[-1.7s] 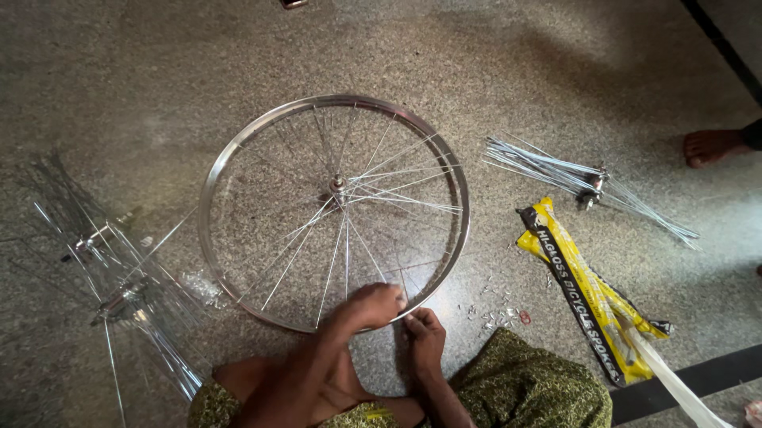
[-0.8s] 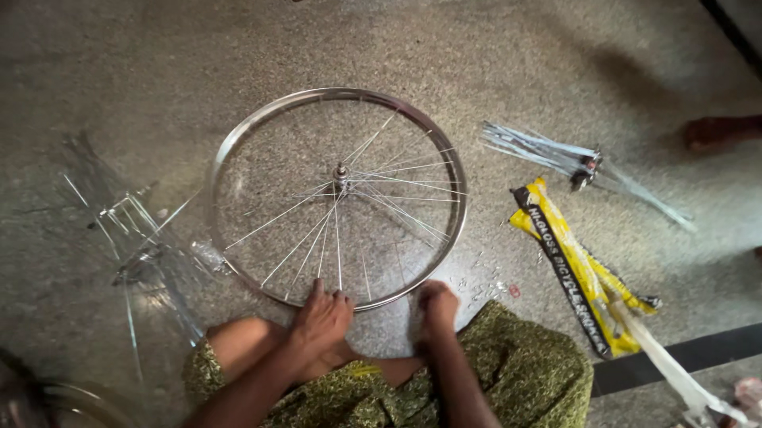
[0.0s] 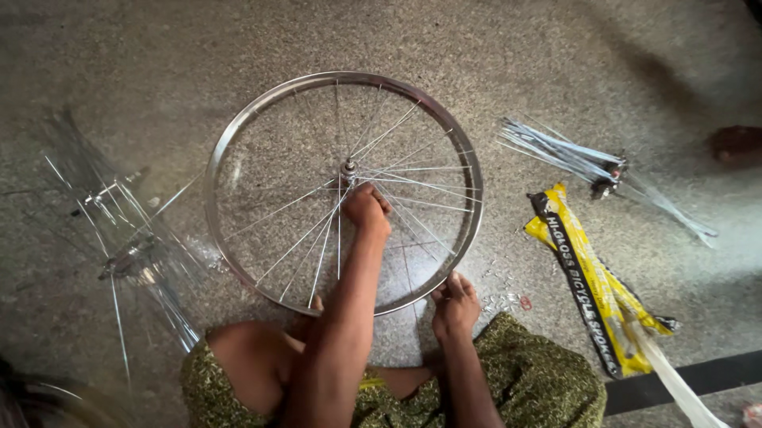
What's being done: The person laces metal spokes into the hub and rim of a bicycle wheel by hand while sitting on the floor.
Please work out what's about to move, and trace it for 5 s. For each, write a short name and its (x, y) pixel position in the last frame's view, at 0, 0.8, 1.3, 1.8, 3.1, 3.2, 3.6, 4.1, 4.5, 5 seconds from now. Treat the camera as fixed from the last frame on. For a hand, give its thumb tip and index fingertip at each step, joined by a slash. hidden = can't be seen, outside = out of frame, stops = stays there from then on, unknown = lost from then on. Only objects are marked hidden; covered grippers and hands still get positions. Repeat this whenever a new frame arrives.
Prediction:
chrome spoked bicycle wheel: (345, 193) (338, 189) (337, 189) (339, 188) (341, 191) (335, 188) (356, 208) (356, 208) (340, 204) (330, 216)
left hand: (369, 184)/(370, 189) (372, 193)/(370, 187) (360, 177)/(360, 181) (368, 195)/(373, 197) (378, 204)/(378, 204) (384, 204)/(382, 209) (304, 333)/(286, 303) (158, 424)/(150, 413) (347, 345)/(337, 319) (345, 349)/(337, 348)
right hand: (454, 274)/(452, 273) (447, 271)/(445, 270) (447, 271)/(442, 270) (449, 272)/(445, 271) (401, 197)/(391, 193) (408, 210)/(398, 206) (541, 297)/(527, 290) (575, 318)/(560, 326) (556, 308)/(540, 311) (417, 285)/(414, 283)

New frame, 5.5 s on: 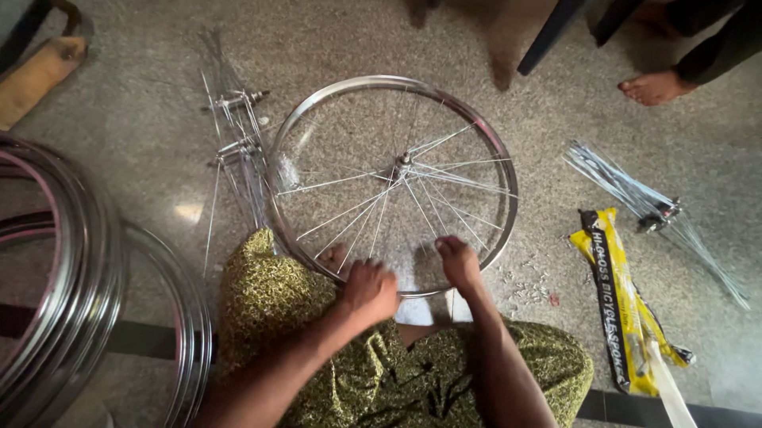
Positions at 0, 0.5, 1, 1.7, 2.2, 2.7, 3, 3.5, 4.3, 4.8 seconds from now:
chrome spoked bicycle wheel: (394, 184) (398, 198) (396, 192) (392, 196) (390, 196) (390, 197) (391, 195) (387, 199) stops
left hand: (396, 287)/(384, 282) (417, 210)/(415, 202) (411, 208)/(417, 209) (403, 210)/(409, 202) (401, 208)/(408, 206) (402, 211)/(407, 213) (404, 213)/(406, 214) (407, 209)/(411, 209) (401, 206)/(406, 207) (397, 202)/(403, 206)
right hand: (441, 241)/(440, 239) (439, 199)/(442, 189) (439, 172)/(429, 181) (449, 183)/(435, 184) (418, 199)/(418, 200) (429, 244)/(427, 250) (424, 249)/(422, 258) (431, 229)/(425, 230) (421, 170)/(415, 157) (424, 247)/(434, 261)

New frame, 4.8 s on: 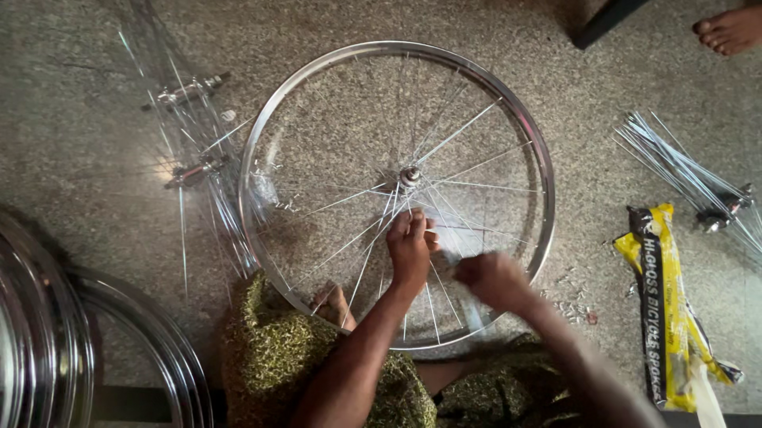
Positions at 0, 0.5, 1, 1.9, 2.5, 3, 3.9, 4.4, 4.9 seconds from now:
left hand: (419, 214)/(426, 218) (428, 221)/(433, 220) (423, 219)/(428, 219) (432, 225)/(433, 236) (433, 226)/(434, 229) (428, 223)/(430, 222) (422, 223)/(423, 227) (440, 227)/(432, 221) (432, 255)/(430, 258)
right hand: (451, 272)/(462, 281) (496, 219)/(482, 214) (460, 190)/(453, 184) (440, 224)/(434, 228) (468, 208)/(467, 206) (451, 216)/(441, 219) (474, 169)/(474, 175) (494, 302)/(494, 291) (479, 330)/(474, 334)

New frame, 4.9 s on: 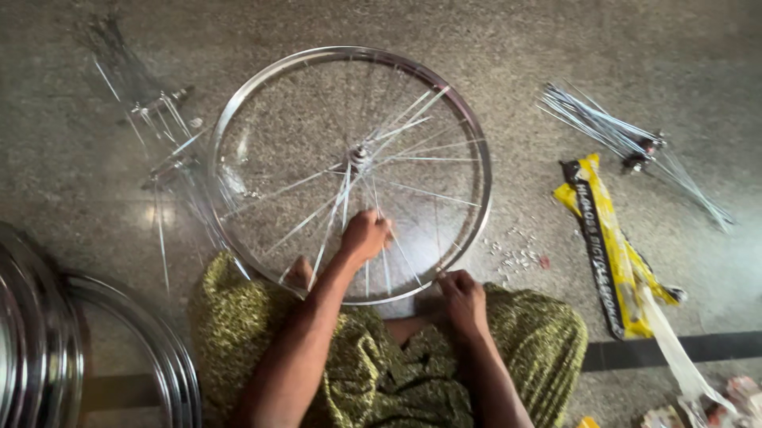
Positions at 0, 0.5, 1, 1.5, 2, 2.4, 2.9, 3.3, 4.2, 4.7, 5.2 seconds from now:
chrome spoked bicycle wheel: (350, 174) (371, 166) (356, 158) (346, 150) stops
left hand: (389, 220)/(389, 224) (396, 270)/(395, 262) (404, 259)/(394, 249) (405, 249)/(393, 242) (406, 255)/(390, 243) (405, 250)/(391, 239) (405, 248)/(390, 239) (404, 250)/(392, 241) (405, 245)/(393, 238) (405, 245)/(393, 238) (400, 242)/(389, 232)
right hand: (436, 276)/(435, 283) (468, 264)/(471, 262) (441, 275)/(435, 267) (411, 275)/(409, 274) (409, 275)/(412, 273) (403, 271)/(409, 274) (401, 271)/(408, 273) (403, 270)/(412, 273) (403, 267)/(401, 271) stops

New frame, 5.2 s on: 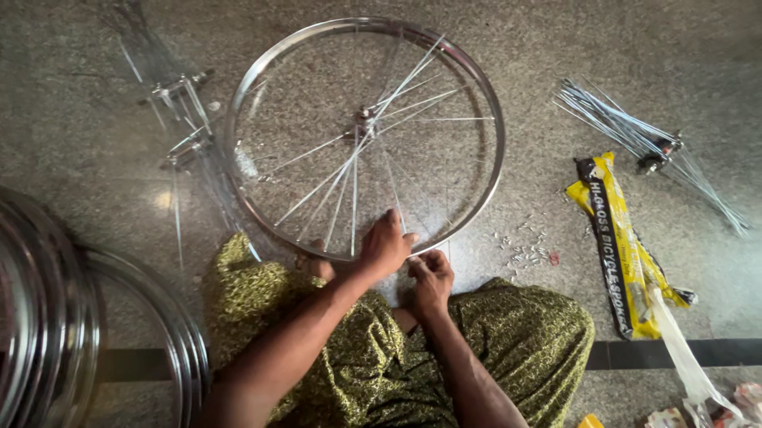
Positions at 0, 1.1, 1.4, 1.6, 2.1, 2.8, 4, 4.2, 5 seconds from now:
chrome spoked bicycle wheel: (364, 139) (364, 132) (363, 132) (364, 130) (347, 138) (351, 126) stops
left hand: (412, 232)/(402, 222) (412, 243)/(404, 249) (412, 242)/(402, 248) (409, 244)/(401, 248) (375, 238)/(367, 234) (402, 239)/(393, 248) (407, 235)/(402, 244) stops
right hand: (414, 259)/(417, 261) (414, 257)/(418, 260) (414, 257)/(416, 261) (413, 258)/(415, 260) (448, 259)/(443, 250) (418, 261)/(413, 252) (412, 251)/(420, 252) (411, 251)/(414, 252) (411, 248)/(413, 251)

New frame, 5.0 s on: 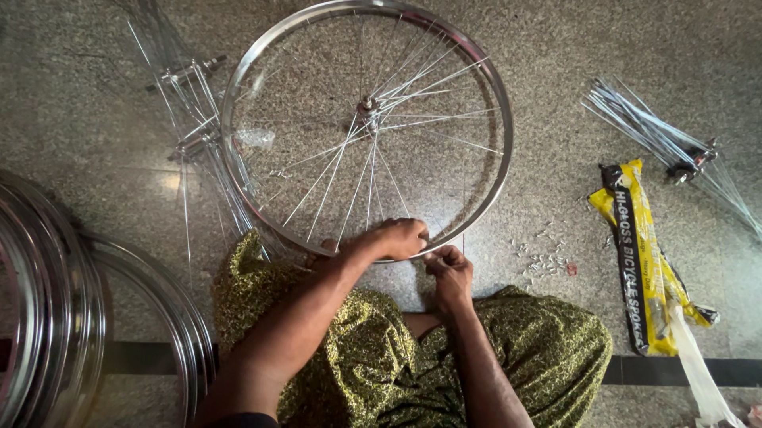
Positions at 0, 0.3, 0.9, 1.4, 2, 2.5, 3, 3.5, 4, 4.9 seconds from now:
chrome spoked bicycle wheel: (367, 130) (367, 129) (367, 129) (369, 130) (371, 137) (383, 149) (379, 138) (371, 137) stops
left hand: (424, 243)/(415, 251) (424, 244)/(415, 251) (425, 241)/(410, 250) (419, 247)/(414, 252) (429, 255)/(411, 263) (363, 276)/(351, 277) (362, 265)/(359, 267) (443, 138)/(423, 129) (400, 133)/(398, 150) (392, 135)/(397, 144)
right hand: (426, 256)/(429, 259) (426, 256)/(428, 259) (428, 258)/(428, 260) (438, 258)/(436, 256) (485, 254)/(483, 244) (497, 249)/(494, 238) (499, 242)/(495, 233) (492, 235)/(488, 229) stops

